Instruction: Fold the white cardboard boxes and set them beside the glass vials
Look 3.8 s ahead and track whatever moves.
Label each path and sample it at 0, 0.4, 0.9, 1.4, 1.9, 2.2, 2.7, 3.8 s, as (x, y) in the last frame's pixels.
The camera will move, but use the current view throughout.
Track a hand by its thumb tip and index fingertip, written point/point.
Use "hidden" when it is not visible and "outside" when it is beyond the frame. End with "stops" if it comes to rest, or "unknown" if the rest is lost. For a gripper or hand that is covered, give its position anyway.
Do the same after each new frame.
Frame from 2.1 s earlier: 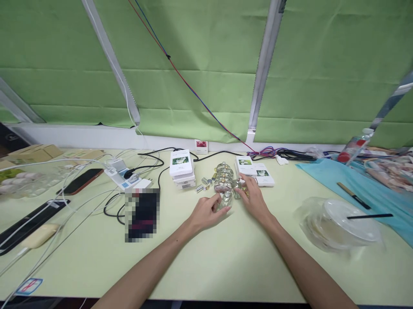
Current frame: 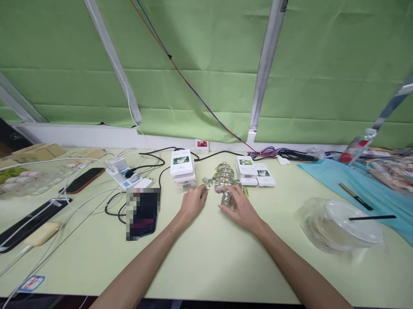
small glass vial: hidden (212, 192) (221, 195) (224, 192) (228, 189) (228, 187) hidden hidden
left hand: (205, 192)/(207, 192) (214, 192)/(214, 192) (219, 199)/(223, 195) (223, 201)/(227, 199) (226, 202)/(223, 194) (228, 204)/(225, 191) (229, 207)/(228, 193) (229, 206)/(229, 194)
right hand: (222, 205)/(222, 189) (222, 205)/(222, 188) (228, 199)/(224, 190) (230, 199)/(224, 199) (234, 194)/(230, 193) (238, 191)/(232, 188) (235, 192)/(228, 187) (229, 194)/(222, 190)

